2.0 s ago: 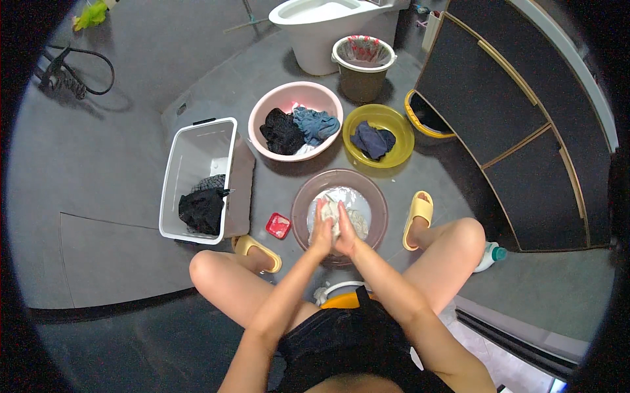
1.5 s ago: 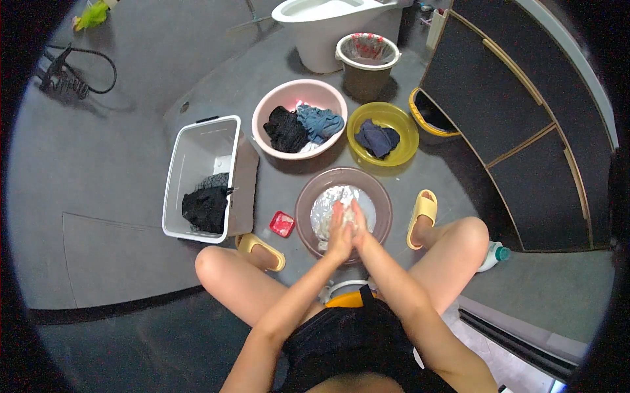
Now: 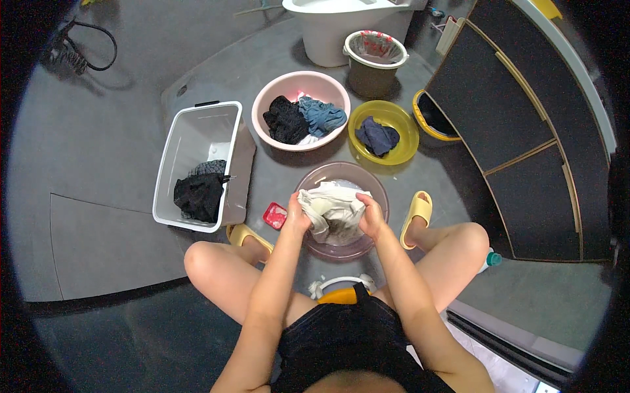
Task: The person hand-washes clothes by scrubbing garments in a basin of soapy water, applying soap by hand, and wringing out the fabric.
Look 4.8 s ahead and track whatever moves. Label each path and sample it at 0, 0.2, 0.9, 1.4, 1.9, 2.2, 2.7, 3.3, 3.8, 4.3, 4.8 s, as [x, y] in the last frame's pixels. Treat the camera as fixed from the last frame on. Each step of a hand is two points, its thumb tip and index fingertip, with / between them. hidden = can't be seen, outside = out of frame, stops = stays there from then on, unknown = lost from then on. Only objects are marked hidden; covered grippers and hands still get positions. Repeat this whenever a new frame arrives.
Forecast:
white garment: [333, 210] [331, 207] [344, 215] [342, 221] [327, 211] [339, 216] [334, 218] [333, 219] [327, 217] [336, 212] [344, 214]
left hand: [300, 191]/[318, 187] [306, 193]/[322, 186] [342, 211]/[339, 195] [332, 208]/[328, 195] [298, 194]/[318, 186] [346, 212]/[349, 198] [345, 208]/[336, 198] [322, 193]/[320, 187] [348, 213]/[341, 197] [334, 206]/[328, 190] [326, 205]/[334, 188]
right hand: [355, 195]/[342, 193] [347, 196]/[328, 192] [344, 203]/[328, 201] [338, 204]/[320, 207] [353, 201]/[336, 195] [349, 202]/[332, 197] [346, 201]/[333, 200] [344, 205]/[325, 202] [352, 199]/[337, 195] [335, 206]/[321, 203] [358, 196]/[339, 192]

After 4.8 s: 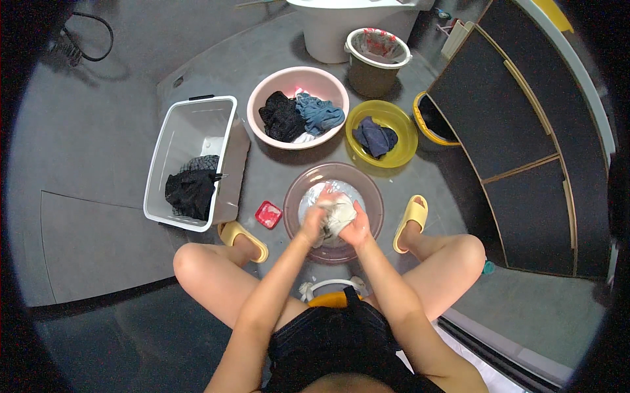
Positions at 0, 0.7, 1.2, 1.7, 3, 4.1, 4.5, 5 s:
white garment: [337, 217] [325, 221] [327, 219] [333, 211] [322, 221] [312, 218] [322, 222] [331, 222]
small white soap bar: hidden hidden hidden hidden hidden [291, 220] [267, 217] [266, 217]
left hand: [319, 208]/[328, 191] [338, 213]/[329, 198] [335, 214]/[327, 199] [310, 215]/[309, 211] [338, 211]/[332, 216] [284, 215]/[288, 211] [267, 212]/[270, 211] [319, 211]/[316, 197]
right hand: [353, 199]/[333, 194] [340, 203]/[326, 200] [336, 210]/[322, 207] [361, 193]/[339, 188] [340, 207]/[323, 208] [332, 201]/[320, 199] [348, 201]/[334, 205] [341, 198]/[332, 197]

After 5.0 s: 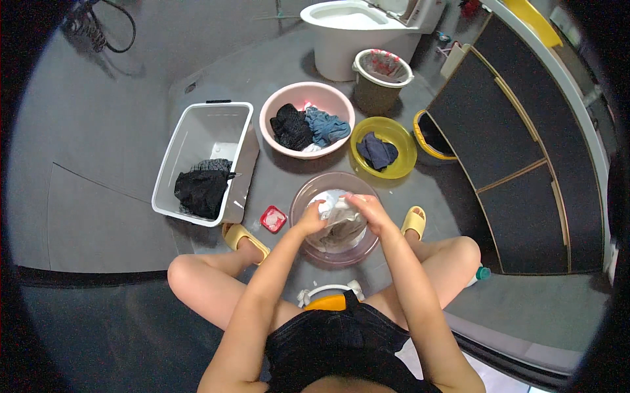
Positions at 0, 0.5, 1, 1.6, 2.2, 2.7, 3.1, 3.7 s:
white garment: [338, 224] [352, 222] [344, 227] [344, 223] [329, 223] [334, 238] [329, 226] [332, 213]
left hand: [326, 215]/[324, 201] [345, 219]/[341, 217] [347, 214]/[343, 209] [358, 210]/[358, 203] [317, 174]/[319, 190] [340, 201]/[335, 208] [327, 191]/[324, 199] [322, 205]/[316, 206]
right hand: [348, 200]/[340, 199] [359, 201]/[353, 193] [362, 209]/[358, 205] [356, 196]/[346, 201] [337, 204]/[332, 208] [331, 200]/[322, 206] [326, 208]/[317, 211] [350, 187]/[344, 192]

